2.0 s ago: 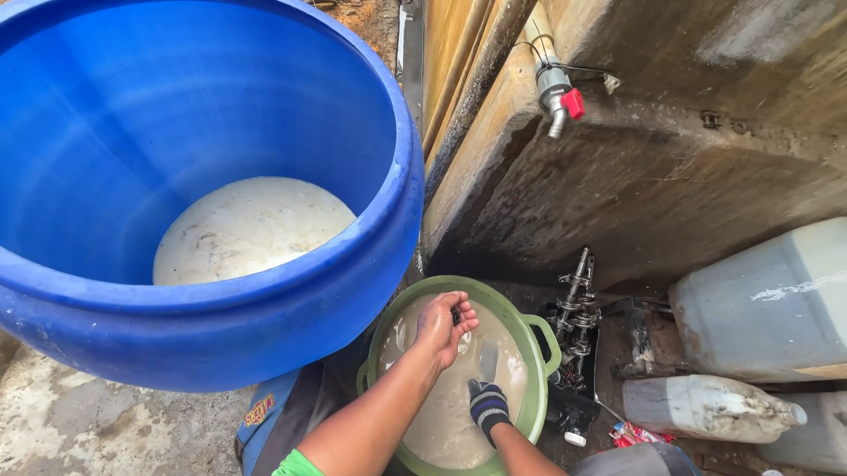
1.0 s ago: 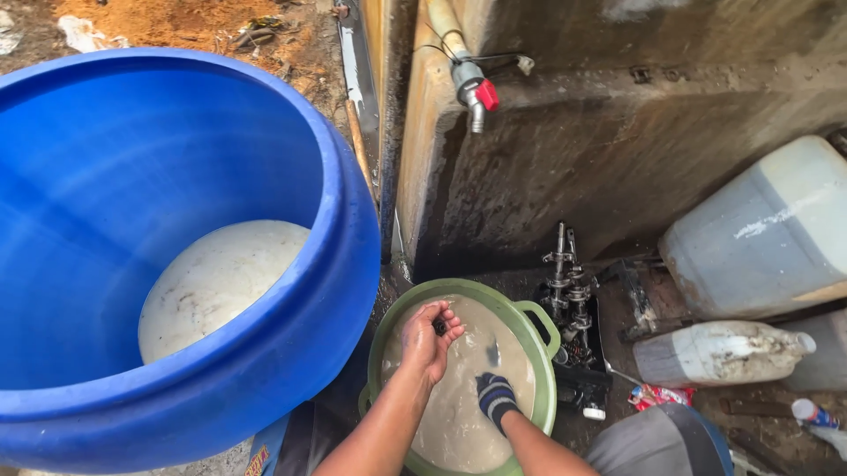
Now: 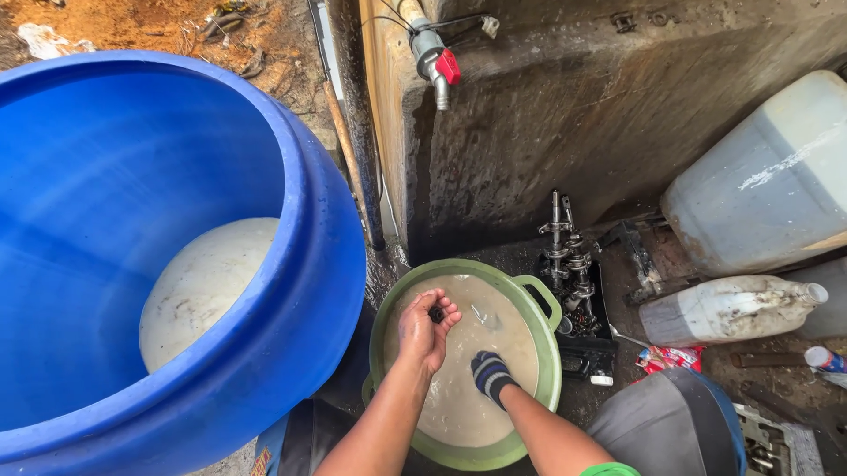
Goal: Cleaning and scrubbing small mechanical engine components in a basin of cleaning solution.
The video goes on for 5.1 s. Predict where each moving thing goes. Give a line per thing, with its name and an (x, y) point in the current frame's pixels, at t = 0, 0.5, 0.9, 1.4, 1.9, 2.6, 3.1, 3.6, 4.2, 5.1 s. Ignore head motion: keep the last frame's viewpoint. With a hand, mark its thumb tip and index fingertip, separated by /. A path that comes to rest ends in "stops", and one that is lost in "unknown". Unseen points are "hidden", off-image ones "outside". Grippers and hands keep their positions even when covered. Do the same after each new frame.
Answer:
small dark round metal engine parts: (435, 313) (433, 315) (431, 313) (430, 308) (431, 309) (431, 310) (438, 304) (441, 300) (439, 306) (394, 295)
left hand: (433, 292)/(440, 293) (431, 293)/(439, 294) (429, 292)/(436, 292) (427, 287)/(435, 288) (430, 286)/(436, 288) (430, 288)/(437, 288) (435, 284)/(442, 284) (438, 279)/(446, 279) (434, 278)/(441, 277) (391, 274)/(396, 270)
right hand: (470, 360)/(475, 361) (470, 350)/(468, 357) (468, 363)/(471, 351) (472, 365)/(467, 358) (478, 375)/(478, 374) (450, 371)/(443, 371) (477, 356)/(479, 360) (476, 352)/(475, 348) (473, 331)/(470, 331) (449, 304)/(444, 288)

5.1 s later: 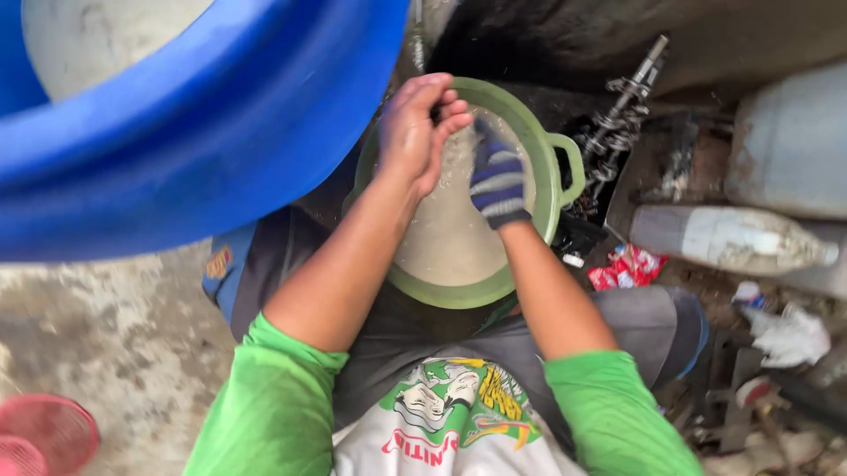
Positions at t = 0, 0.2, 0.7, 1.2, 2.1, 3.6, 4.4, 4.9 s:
small dark round metal engine parts: (435, 112) (452, 114) (488, 131) (491, 167) (458, 142) (467, 144) (473, 144) (490, 144)
left hand: (443, 81)/(451, 79) (455, 99)/(461, 85) (490, 127)/(504, 110) (496, 153)/(520, 142) (466, 127)/(472, 110) (474, 129)/(481, 112) (481, 128)/(489, 112) (498, 128)/(506, 112)
right hand: (483, 149)/(485, 127) (499, 157)/(498, 138) (612, 185)/(616, 181) (515, 173)/(521, 143) (478, 207)/(484, 202) (475, 205)/(481, 204) (477, 211)/(477, 206) (480, 213)/(477, 219)

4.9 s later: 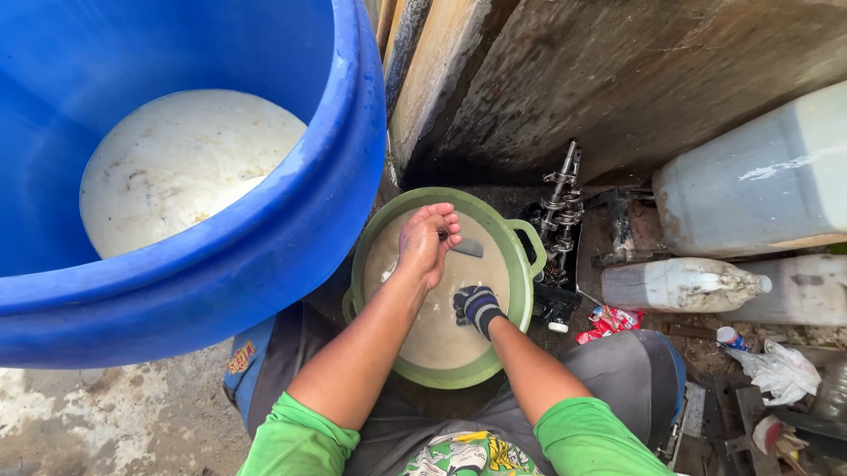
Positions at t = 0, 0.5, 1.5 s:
right hand: (452, 296)/(451, 302) (445, 314)/(447, 303) (430, 299)/(430, 296)

